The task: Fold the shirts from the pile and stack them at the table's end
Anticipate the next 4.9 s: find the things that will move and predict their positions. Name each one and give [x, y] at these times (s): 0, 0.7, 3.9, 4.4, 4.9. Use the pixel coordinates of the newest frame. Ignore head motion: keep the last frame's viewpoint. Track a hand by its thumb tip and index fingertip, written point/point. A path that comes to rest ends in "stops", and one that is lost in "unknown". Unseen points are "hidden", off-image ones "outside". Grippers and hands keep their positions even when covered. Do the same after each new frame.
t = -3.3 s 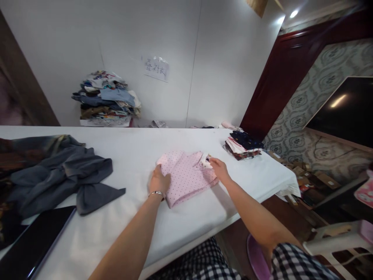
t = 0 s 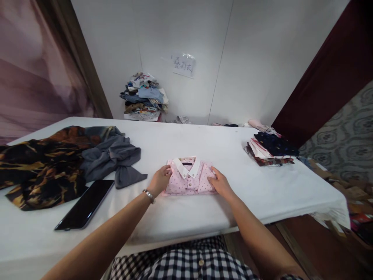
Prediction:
pink dotted shirt: [189, 178] [189, 178] hidden [274, 143] [274, 143]
left hand: [172, 171]/[173, 165] [183, 181]/[180, 170] unknown
right hand: [210, 177]/[212, 167] [196, 183]/[198, 171] unknown

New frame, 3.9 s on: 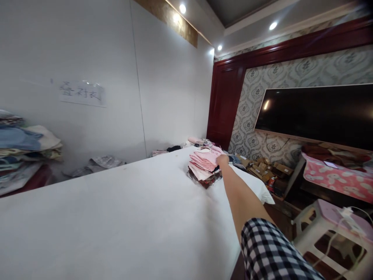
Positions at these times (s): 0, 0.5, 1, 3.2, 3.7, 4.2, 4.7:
gray long-sleeved shirt: outside outside outside [110, 242] [117, 241] [97, 250] [92, 253]

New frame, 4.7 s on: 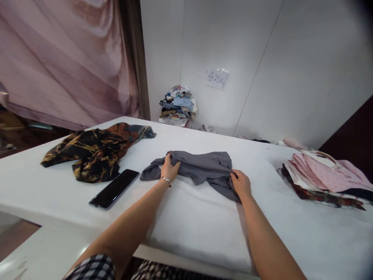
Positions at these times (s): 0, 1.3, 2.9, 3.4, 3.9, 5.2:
gray long-sleeved shirt: [199, 167] [199, 171] [218, 174] [222, 177] [226, 176] [231, 176]
left hand: [179, 162]/[172, 153] [182, 167]/[183, 169] [208, 158]/[208, 156] [191, 166]/[190, 164] [197, 126]/[193, 125] [187, 169]/[190, 168]
right hand: [232, 173]/[229, 170] [223, 170]/[220, 173] [282, 150]/[273, 155] [260, 186]/[267, 179] [267, 190]/[273, 182] [280, 196]/[281, 188]

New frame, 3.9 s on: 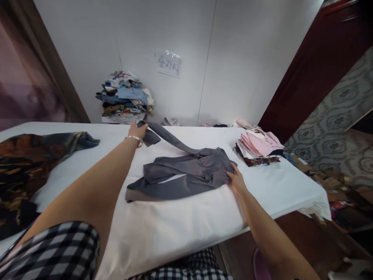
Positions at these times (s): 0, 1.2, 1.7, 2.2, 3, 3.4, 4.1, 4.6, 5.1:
gray long-sleeved shirt: [191, 171] [193, 172] [191, 111] [181, 170] [183, 168] [184, 170] [180, 173] [179, 163] [179, 164]
left hand: [152, 125]/[148, 125] [146, 177]/[151, 175] [134, 66]/[135, 64] [132, 194]/[135, 193] unknown
right hand: [226, 171]/[230, 162] [235, 173]/[235, 166] [254, 95]/[251, 92] [225, 180]/[222, 175] [240, 183]/[236, 182] [250, 182]/[249, 183] [257, 188]/[259, 193] [230, 153]/[229, 156] [229, 181]/[235, 169]

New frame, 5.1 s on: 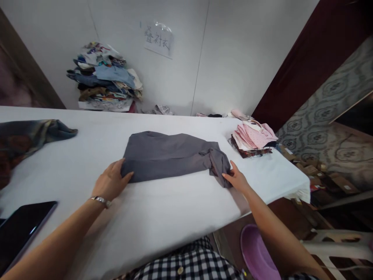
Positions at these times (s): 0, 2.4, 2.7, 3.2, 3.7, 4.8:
left hand: [131, 170]/[126, 158] [137, 150]/[133, 156] [114, 125]/[120, 125] [109, 129]/[124, 125] [141, 139]/[138, 139] [141, 136]/[143, 131]
right hand: [224, 173]/[230, 161] [219, 164]/[218, 158] [222, 163]/[220, 161] [219, 161]/[218, 163] [224, 158]/[225, 166] [224, 159]/[221, 159]

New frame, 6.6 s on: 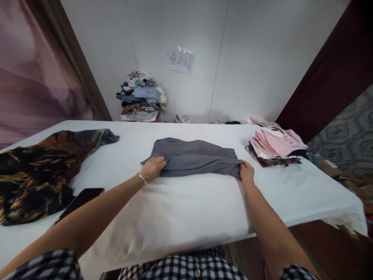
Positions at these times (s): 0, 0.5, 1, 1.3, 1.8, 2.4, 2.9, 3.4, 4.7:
gray long-sleeved shirt: [194, 158] [192, 158] [191, 158] [190, 158] [190, 164] [188, 166] [191, 168] [196, 170] [193, 169]
left hand: [159, 165]/[163, 167] [159, 173]/[165, 171] [166, 169]/[166, 164] [156, 175]/[164, 168] [148, 177]/[153, 178] [163, 182]/[165, 180] [165, 186]/[168, 181] [153, 179]/[156, 178] [150, 180]/[153, 181]
right hand: [241, 163]/[238, 161] [242, 164]/[238, 162] [239, 163]/[238, 158] [240, 171]/[244, 162] [254, 183]/[245, 174] [229, 175]/[224, 174] [242, 187]/[235, 183] [241, 189]/[237, 185] [222, 177]/[223, 169]

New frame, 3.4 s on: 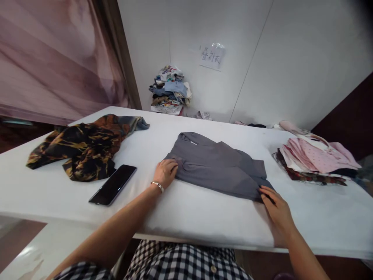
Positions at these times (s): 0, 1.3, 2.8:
left hand: [177, 167]/[179, 166] [175, 168]/[176, 169] [203, 105]/[204, 104]
right hand: [265, 196]/[259, 191] [244, 180]/[245, 172] [240, 181]/[242, 173]

